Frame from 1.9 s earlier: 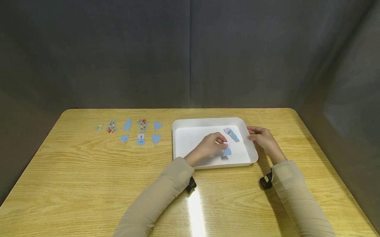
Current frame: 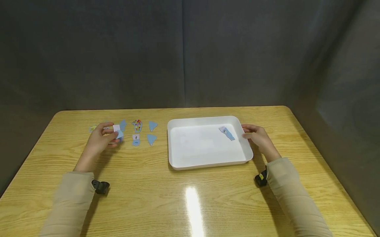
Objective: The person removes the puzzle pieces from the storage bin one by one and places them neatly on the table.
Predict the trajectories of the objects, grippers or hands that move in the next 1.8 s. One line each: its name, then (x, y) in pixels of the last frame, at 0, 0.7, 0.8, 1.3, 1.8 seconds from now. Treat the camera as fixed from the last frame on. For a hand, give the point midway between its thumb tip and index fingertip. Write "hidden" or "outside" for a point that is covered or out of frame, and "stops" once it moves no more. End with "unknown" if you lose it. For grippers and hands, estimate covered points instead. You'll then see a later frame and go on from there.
short blue and white puzzle piece: (118, 132) (105, 138) (104, 139) stops
left hand: (121, 127) (109, 135) stops

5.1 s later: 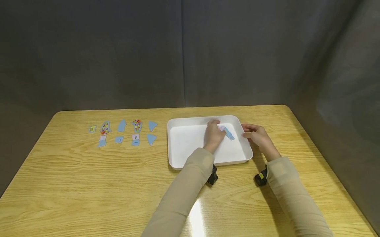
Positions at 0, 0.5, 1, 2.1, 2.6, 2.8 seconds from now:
long blue and pink puzzle piece: (227, 133) (231, 136) (233, 140) (232, 141) (224, 140) (219, 144)
left hand: (221, 127) (225, 132) (226, 135) (227, 137) (218, 140) (213, 142)

